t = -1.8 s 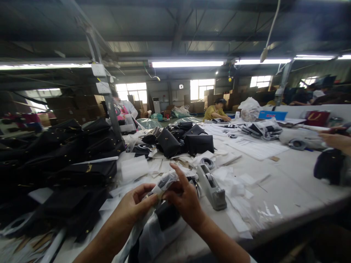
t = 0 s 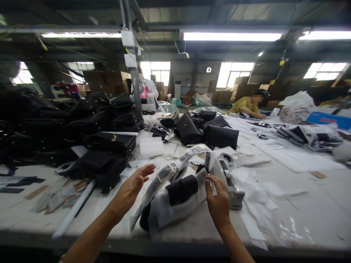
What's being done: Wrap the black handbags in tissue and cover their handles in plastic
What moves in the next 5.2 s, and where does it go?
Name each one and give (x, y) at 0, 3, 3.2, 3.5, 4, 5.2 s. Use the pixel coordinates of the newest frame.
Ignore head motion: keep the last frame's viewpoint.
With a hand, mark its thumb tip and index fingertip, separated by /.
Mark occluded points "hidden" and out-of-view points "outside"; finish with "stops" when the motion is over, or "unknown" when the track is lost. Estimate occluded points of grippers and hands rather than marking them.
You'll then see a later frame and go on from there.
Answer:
paper hang tag with string: hidden (38, 175) (70, 183) (101, 191) (163, 206) (177, 199)
left hand: (140, 175)/(152, 167) (23, 138)/(25, 142) (53, 136)/(60, 140) (121, 159)/(121, 164) (159, 175)/(157, 179) (169, 175)/(170, 176)

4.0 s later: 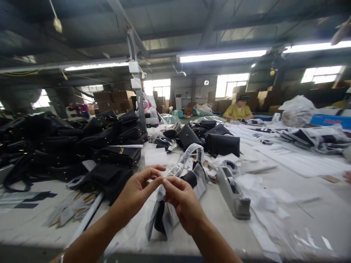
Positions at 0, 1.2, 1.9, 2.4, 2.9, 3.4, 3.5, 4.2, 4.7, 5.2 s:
paper hang tag with string: (168, 208) (182, 206) (177, 194) (178, 182) (174, 189) (166, 187) (164, 186) (164, 201) (164, 214) hidden
left hand: (163, 178)/(161, 183) (172, 182)/(173, 183) (151, 177)/(153, 176) (167, 184)/(168, 180) (167, 183)/(175, 180) (163, 181)/(160, 168) (160, 181)/(158, 172) unknown
right hand: (165, 182)/(162, 185) (171, 179)/(168, 181) (180, 195)/(180, 189) (171, 182)/(177, 164) (171, 185)/(165, 158) (181, 173)/(178, 170) (178, 176)/(176, 171) (173, 186)/(164, 181) (197, 182)/(194, 176) (201, 174)/(201, 172)

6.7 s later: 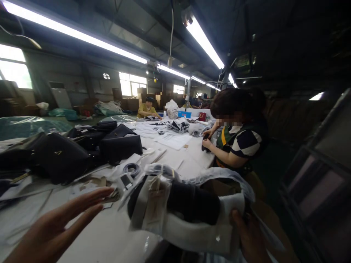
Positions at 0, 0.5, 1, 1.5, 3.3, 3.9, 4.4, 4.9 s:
black handbag wrapped in tissue: (189, 212) (204, 193) (215, 181) (177, 160) (175, 171) stops
translucent plastic sleeve: hidden hidden (161, 178) (151, 175) hidden (179, 201) (194, 207) (204, 213)

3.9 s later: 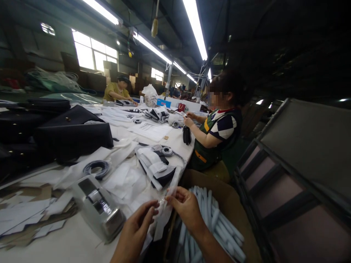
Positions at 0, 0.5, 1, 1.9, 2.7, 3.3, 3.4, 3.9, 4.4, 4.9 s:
translucent plastic sleeve: (166, 205) (182, 208) (193, 212) (197, 231) (194, 245) (193, 249) (194, 250) (197, 259) outside (180, 262)
black handbag with plastic-covered handle: hidden hidden hidden hidden hidden hidden hidden hidden (221, 162) (76, 115)
left hand: (155, 208)/(158, 203) (185, 184)/(178, 176) (199, 189)/(189, 178) (198, 203)/(186, 187) (189, 205)/(185, 198) (184, 201)/(182, 198) (184, 201)/(183, 200) (186, 208)/(186, 206) (178, 200)/(179, 190) (157, 172)/(151, 172)
right hand: (165, 197)/(166, 192) (179, 205)/(177, 203) (195, 196)/(191, 193) (195, 207)/(191, 206) (192, 213)/(186, 210) (192, 217)/(188, 220) (189, 215)/(187, 214) (189, 213)/(183, 208) (192, 220)/(185, 226) (190, 251)/(182, 257)

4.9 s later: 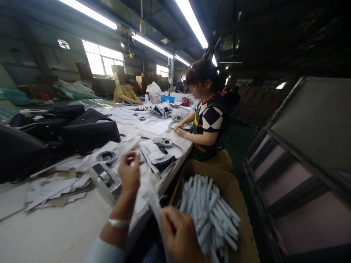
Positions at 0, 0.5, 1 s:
translucent plastic sleeve: (159, 217) (177, 219) (179, 211)
left hand: (142, 154)/(140, 155) (177, 183)/(173, 178) (175, 183)/(170, 174)
right hand: (166, 210)/(162, 215) (179, 193)/(174, 190) (187, 181)/(183, 187)

